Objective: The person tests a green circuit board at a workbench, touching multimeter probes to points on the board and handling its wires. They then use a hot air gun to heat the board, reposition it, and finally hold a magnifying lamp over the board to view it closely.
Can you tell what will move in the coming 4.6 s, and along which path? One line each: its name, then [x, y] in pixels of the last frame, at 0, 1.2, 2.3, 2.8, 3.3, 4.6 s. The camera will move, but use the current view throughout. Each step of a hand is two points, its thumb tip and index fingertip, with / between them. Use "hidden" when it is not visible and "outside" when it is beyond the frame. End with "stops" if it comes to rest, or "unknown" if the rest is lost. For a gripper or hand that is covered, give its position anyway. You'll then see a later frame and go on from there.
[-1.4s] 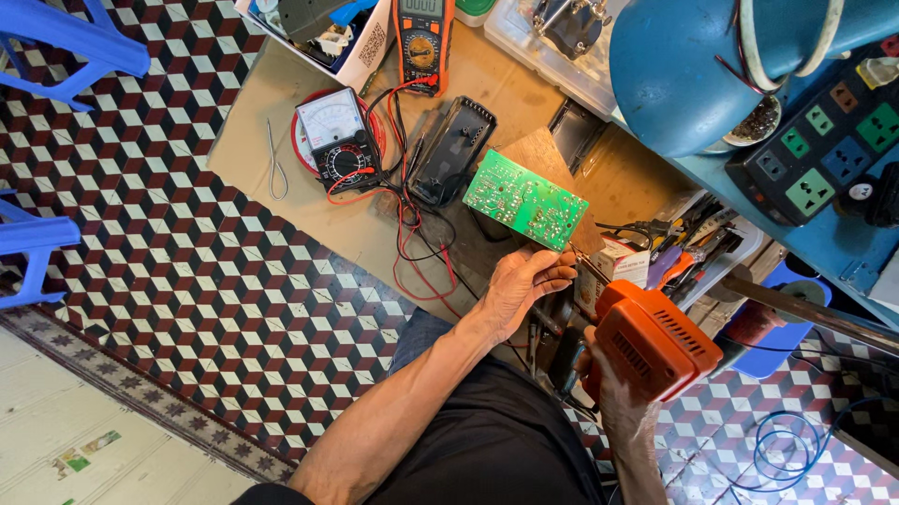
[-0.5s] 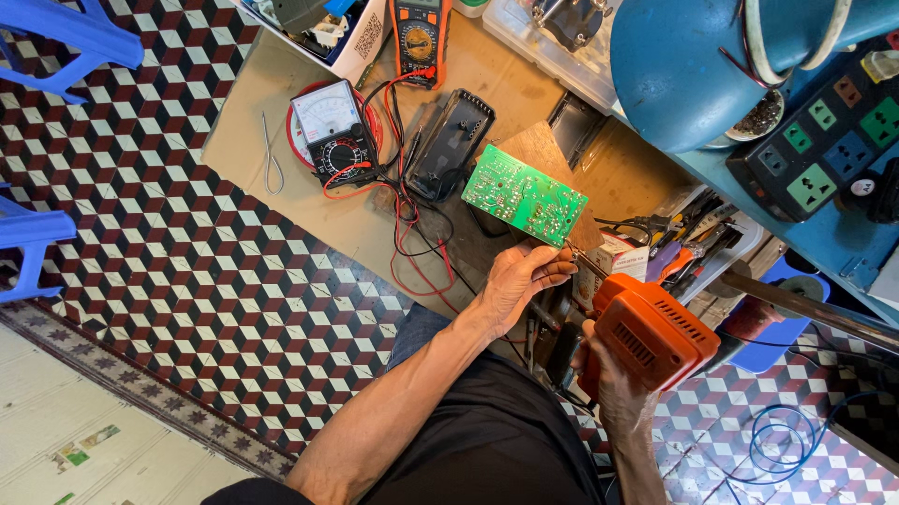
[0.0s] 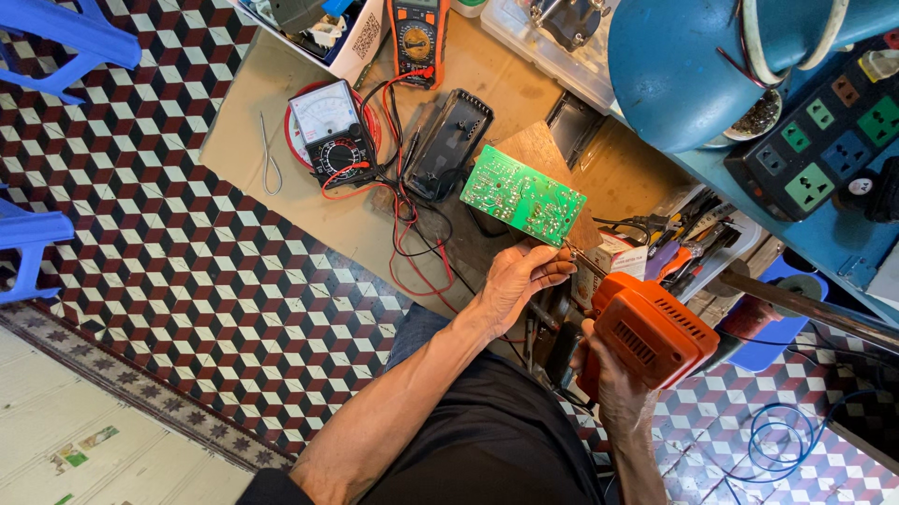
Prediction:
orange soldering gun: [646, 332] [646, 330] [645, 331] [646, 331] [645, 328] [635, 362]
right hand: [594, 335]/[596, 321] [592, 331]/[596, 322] [589, 334]/[594, 325] [591, 334]/[593, 320] [588, 329]/[591, 321] [631, 376]/[679, 379]

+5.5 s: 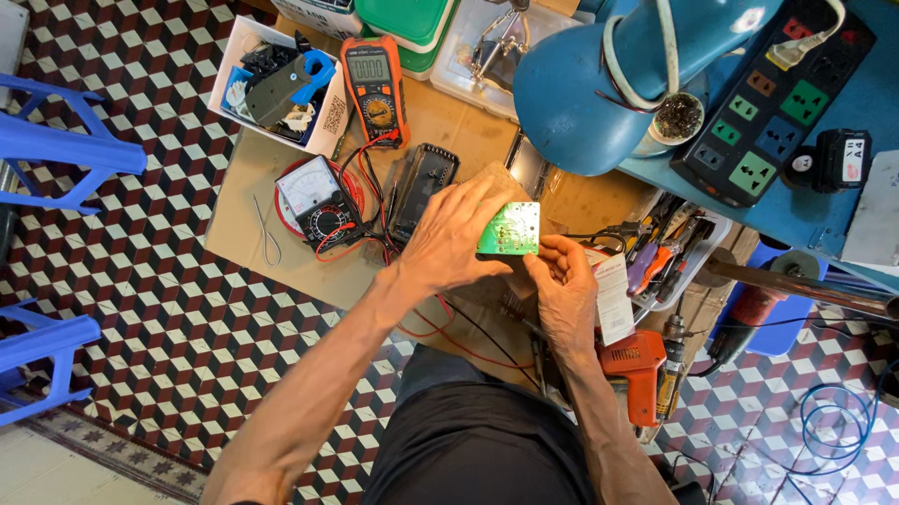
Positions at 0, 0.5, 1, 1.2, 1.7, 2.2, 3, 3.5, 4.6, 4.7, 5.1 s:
green circuit board: [492, 227] [476, 232] [459, 256] [461, 259] [464, 260] [465, 261] [464, 262] [464, 265] [504, 244] [501, 244] [485, 236]
left hand: [503, 268]/[508, 191] [487, 253]/[486, 211] [464, 237]/[481, 264] [460, 223]/[487, 249] [460, 221]/[487, 248] [459, 227]/[487, 251] [458, 226]/[486, 248] [460, 233]/[488, 253] [481, 271]/[555, 217] [484, 271]/[556, 214] [482, 294]/[490, 293]
right hand: [530, 257]/[541, 239] [530, 228]/[524, 212] [497, 211]/[491, 215] [489, 205]/[489, 209] [497, 211]/[497, 208] [499, 217]/[502, 213] [497, 216]/[499, 215] [509, 223]/[509, 216] [545, 245]/[544, 239] [539, 246]/[541, 240] [537, 240]/[540, 236]

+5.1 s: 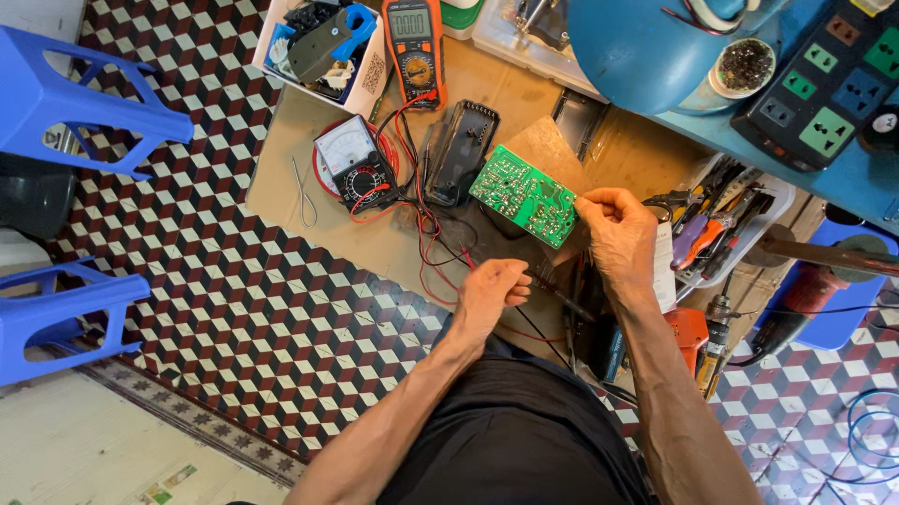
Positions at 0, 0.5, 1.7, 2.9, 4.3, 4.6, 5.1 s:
green circuit board: [524, 196] [524, 196] [533, 178] [534, 174] [526, 189] [524, 197] [528, 191]
orange soldering gun: [687, 331] [687, 331] [687, 331] [687, 331] [687, 331] [682, 349] [673, 335]
left hand: [517, 257]/[526, 258] [536, 245]/[554, 243] [526, 230]/[521, 220] [546, 232]/[559, 225] [538, 247]/[551, 243] [539, 254]/[554, 252] [544, 243]/[559, 245]
right hand: [580, 201]/[583, 198] [583, 201]/[582, 201] [597, 182]/[595, 183] [595, 188]/[594, 187] [593, 211]/[583, 208] [692, 389]/[692, 387] [660, 366]/[701, 350]

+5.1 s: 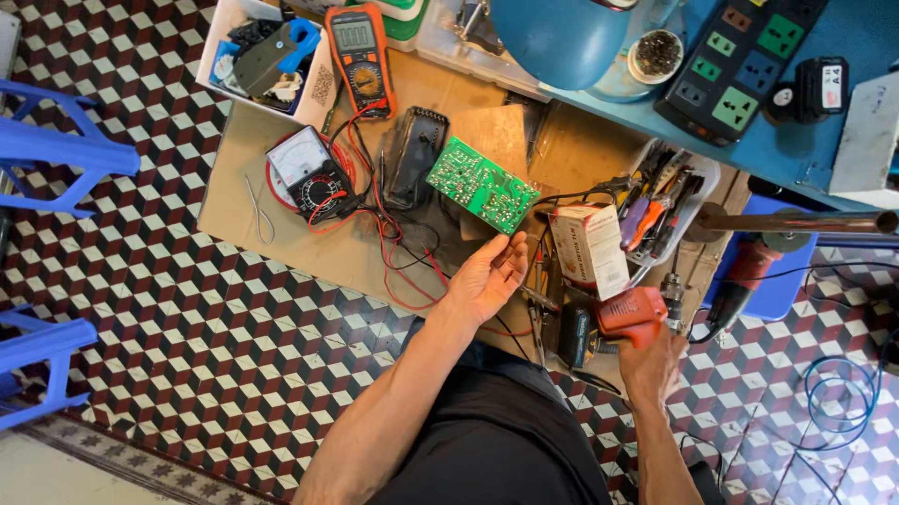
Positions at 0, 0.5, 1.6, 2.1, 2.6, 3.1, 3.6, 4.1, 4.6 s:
orange soldering gun: [631, 314] [693, 332] [602, 292] [599, 290] [602, 286] stops
right hand: [622, 345]/[657, 326] [634, 315]/[641, 302] [560, 304]/[565, 300] [556, 304]/[563, 299] [555, 300]/[564, 292] [558, 301]/[570, 288] [558, 302]/[571, 290] [558, 302]/[563, 297] [558, 300]/[563, 287]

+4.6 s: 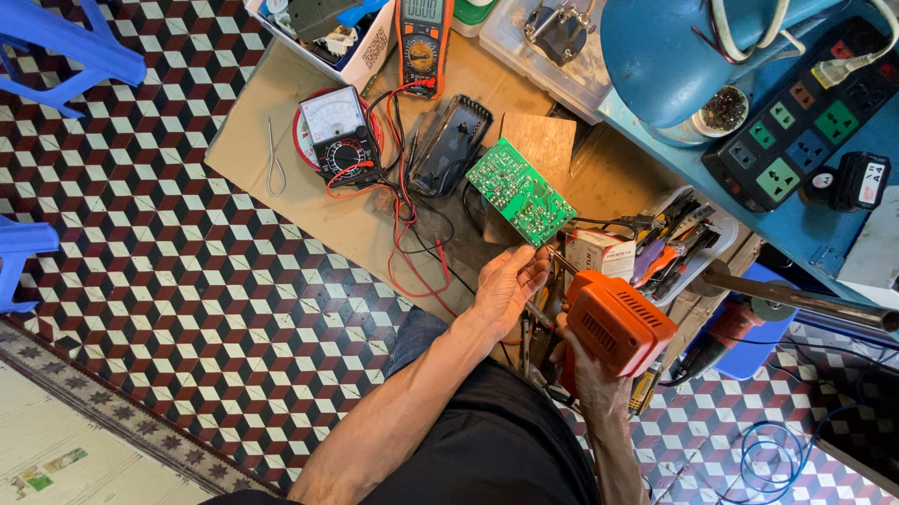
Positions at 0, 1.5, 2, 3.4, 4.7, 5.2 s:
orange soldering gun: [617, 325] [630, 329] [630, 336] [616, 242] [621, 233] [634, 233]
left hand: [526, 247]/[533, 249] [525, 249]/[531, 248] [524, 231]/[559, 178] [532, 211]/[536, 187] [534, 211]/[534, 191] [517, 222]/[530, 199]
right hand: [565, 330]/[572, 318] [574, 327]/[579, 318] [580, 332]/[580, 327] [565, 233]/[573, 224] [565, 224]/[578, 213] [576, 223]/[583, 216]

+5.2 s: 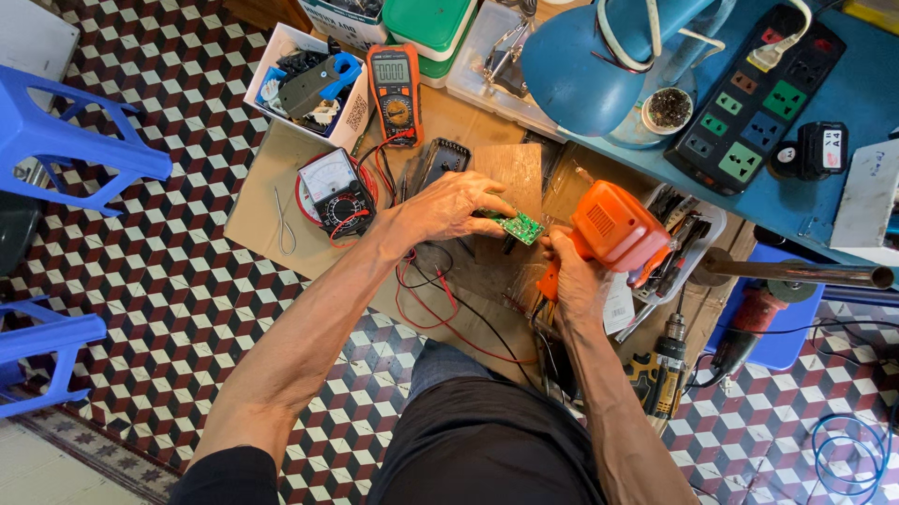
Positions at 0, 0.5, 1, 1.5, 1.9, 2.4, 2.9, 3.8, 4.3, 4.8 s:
orange soldering gun: [614, 231] [596, 224] [602, 225] [606, 231] [617, 239] [609, 335] [607, 335] [610, 334] stops
left hand: [501, 239]/[510, 216] [487, 258]/[476, 226] [510, 274]/[524, 269] [515, 274]/[527, 268] [519, 275]/[529, 271] [529, 270]/[540, 273] stops
right hand: [557, 231]/[564, 223] [540, 236]/[558, 221] [544, 233]/[563, 219] [548, 237]/[567, 225] [560, 245]/[569, 236] [562, 341]/[591, 314] [560, 336]/[576, 317] [562, 340]/[586, 312] [563, 338]/[585, 314] [568, 345]/[583, 325]

